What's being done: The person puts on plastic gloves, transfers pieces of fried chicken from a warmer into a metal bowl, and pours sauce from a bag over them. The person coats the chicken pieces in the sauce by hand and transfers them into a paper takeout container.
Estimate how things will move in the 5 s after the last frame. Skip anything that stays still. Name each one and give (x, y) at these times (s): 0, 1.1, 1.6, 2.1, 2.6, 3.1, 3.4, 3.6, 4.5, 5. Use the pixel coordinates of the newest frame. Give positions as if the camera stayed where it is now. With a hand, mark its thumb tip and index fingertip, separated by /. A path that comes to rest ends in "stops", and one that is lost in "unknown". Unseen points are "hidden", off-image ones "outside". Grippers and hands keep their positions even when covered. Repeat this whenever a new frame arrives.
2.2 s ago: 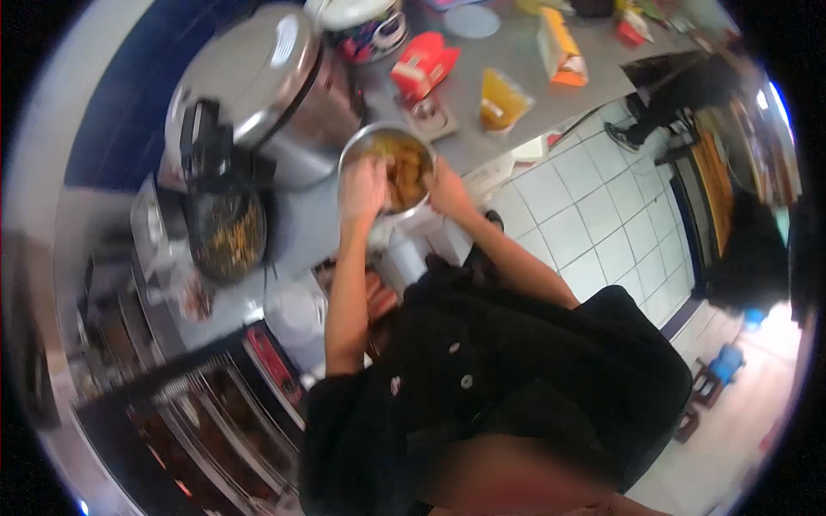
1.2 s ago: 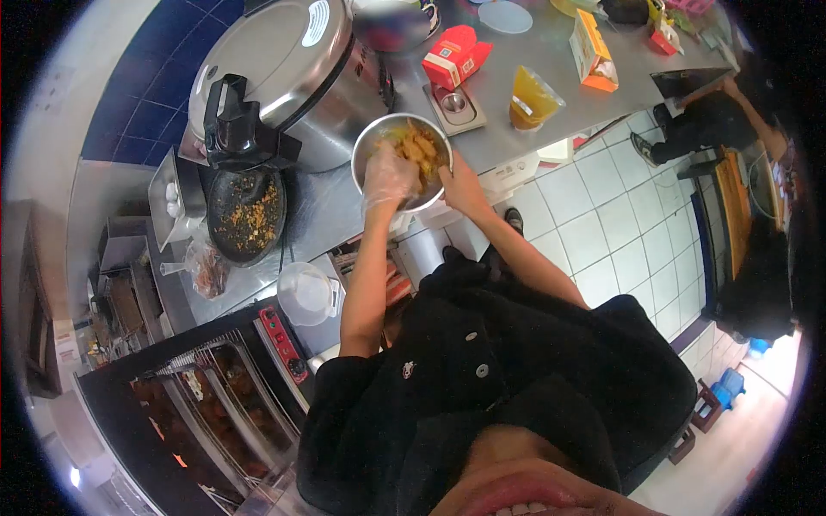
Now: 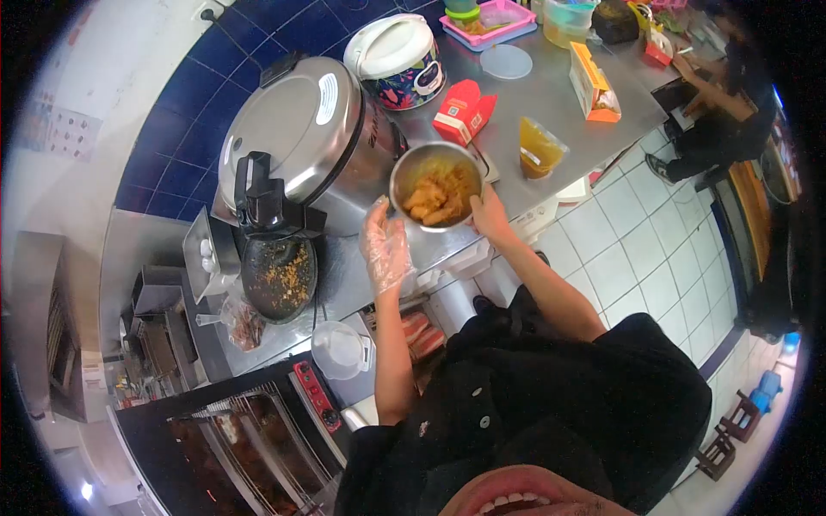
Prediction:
round metal mixing bowl: (436, 186) (426, 224) (421, 220) (426, 215) (435, 202) (438, 201) (438, 198) (442, 195) (426, 225) (429, 205)
left hand: (399, 223)/(385, 203) (446, 225)/(424, 190) (419, 212)/(402, 184) (436, 225)/(419, 187) (462, 226)/(439, 183) (460, 217)/(439, 195) (424, 199)/(416, 175) (426, 191)/(416, 168) (354, 215)/(366, 202) (340, 232)/(351, 219)
right hand: (469, 199)/(468, 188) (462, 227)/(466, 224) (456, 225)/(461, 215) (458, 219)/(463, 204) (471, 215)/(476, 200) (474, 216)/(480, 200) (474, 211)/(484, 188) (478, 210)/(480, 191) (467, 219)/(465, 210) (467, 217)/(465, 205)

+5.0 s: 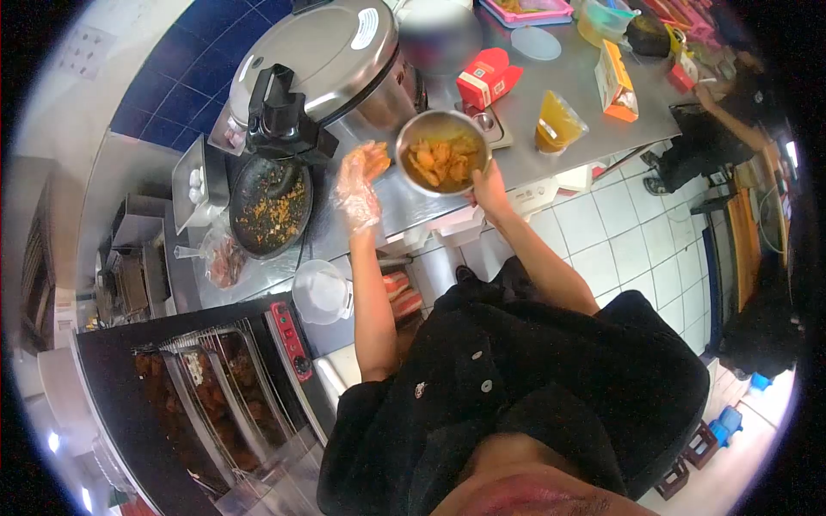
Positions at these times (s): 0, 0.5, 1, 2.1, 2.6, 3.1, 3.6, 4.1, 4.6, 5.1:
round metal mixing bowl: (443, 154) (446, 166) (455, 143) (466, 139) (463, 131) (456, 144) (462, 130) (456, 143) stops
left hand: (356, 155)/(367, 146) (357, 166)/(370, 157) (351, 173)/(364, 163) (351, 176)/(365, 165) stops
right hand: (479, 171)/(478, 160) (481, 178)/(480, 173) (488, 161)/(489, 146) (494, 158)/(500, 148) (494, 152)/(498, 138) (492, 156)/(497, 138) (488, 150)/(492, 135) (487, 161)/(491, 149) (487, 153)/(491, 142) (488, 159)/(496, 138)

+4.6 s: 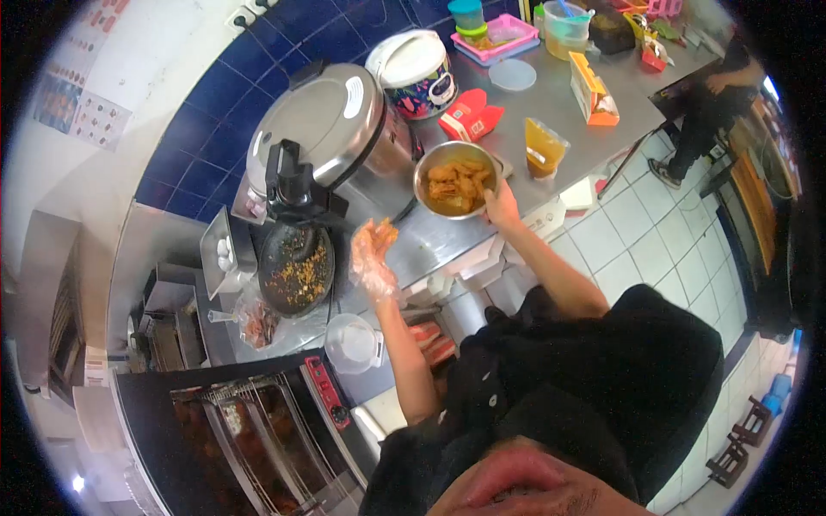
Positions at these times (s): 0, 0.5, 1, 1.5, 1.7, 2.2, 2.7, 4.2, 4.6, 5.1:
round metal mixing bowl: (457, 179) (453, 184) (455, 180) (447, 192) (446, 189) (460, 172) (447, 191) (451, 196) (448, 196) (453, 188)
left hand: (360, 239)/(369, 227) (361, 235)/(370, 223) (360, 240)/(368, 227) (356, 242)/(365, 230) (358, 242)/(367, 229) (357, 246)/(365, 233) (356, 250)/(366, 237) (352, 257)/(359, 245) (354, 256)/(361, 243) (363, 248)/(370, 236)

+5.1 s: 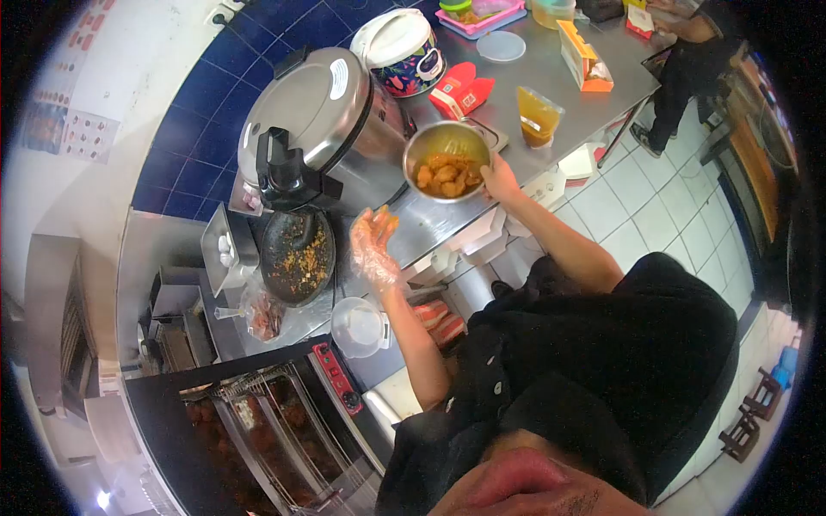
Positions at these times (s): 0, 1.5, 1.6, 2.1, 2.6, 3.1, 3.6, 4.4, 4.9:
round metal mixing bowl: (448, 161) (440, 187) (441, 185) (450, 177) (448, 167) (446, 163) (445, 157) (453, 168) (449, 168)
left hand: (359, 227)/(366, 215) (343, 244)/(351, 230) (346, 242)/(353, 229) (351, 239)/(358, 225) (355, 230)/(363, 217) (351, 232)/(359, 219) (349, 233)/(356, 220) (347, 239)/(355, 226) (349, 241)/(356, 228)
right hand: (480, 173)/(477, 157) (478, 184)/(472, 173) (476, 188)/(470, 176) (484, 182)/(483, 174) (483, 175)/(483, 166) (479, 170)/(480, 163) (477, 166)/(478, 156) (486, 178)/(486, 171) (483, 179)/(482, 167)

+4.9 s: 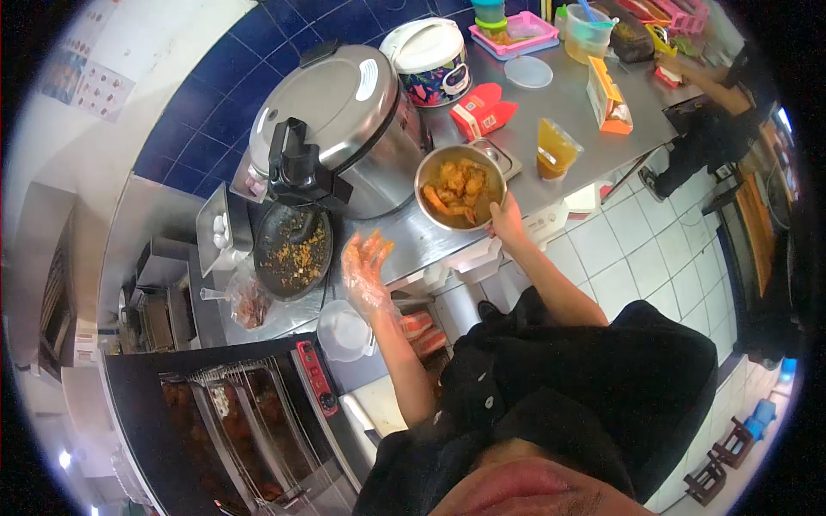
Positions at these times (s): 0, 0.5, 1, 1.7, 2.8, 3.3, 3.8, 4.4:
round metal mixing bowl: (461, 188) (461, 186) (454, 204) stops
red paper takeout container: (481, 112) (481, 112) (481, 112) (456, 110) (371, 242) stops
right hand: (492, 204)/(493, 192) (493, 200)/(493, 187) (489, 199)/(499, 190) (473, 92)/(479, 96) (398, 256)/(397, 250) (443, 216)/(448, 198) (486, 205)/(491, 205) (483, 205)/(482, 209)

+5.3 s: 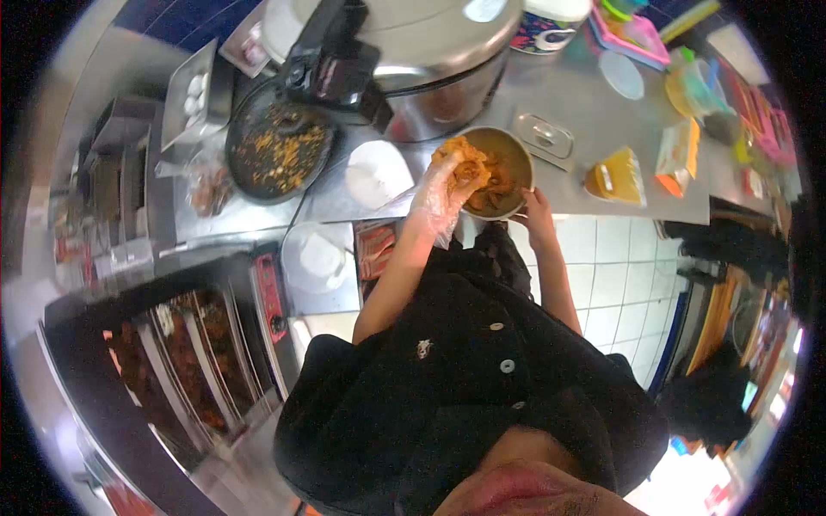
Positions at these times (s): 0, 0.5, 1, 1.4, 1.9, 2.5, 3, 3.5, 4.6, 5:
handful of sauced fried chicken: (466, 163) (368, 168) (393, 181) (393, 181) (393, 181) (393, 181) hidden hidden hidden hidden
handful of sauced fried chicken: hidden hidden hidden (490, 167) (500, 166) (383, 168) (390, 180) (390, 180) hidden hidden
handful of sauced fried chicken: hidden hidden hidden hidden hidden hidden hidden (486, 176) (379, 177) (399, 178)
left hand: (445, 155)/(455, 145) (379, 160)/(371, 161) (387, 154)/(385, 158) (502, 183)/(500, 159) (498, 166)/(499, 159) (401, 181)/(388, 154) (490, 187)/(490, 168) (480, 179)/(481, 176) (376, 186)/(384, 166) (390, 186)/(383, 169)

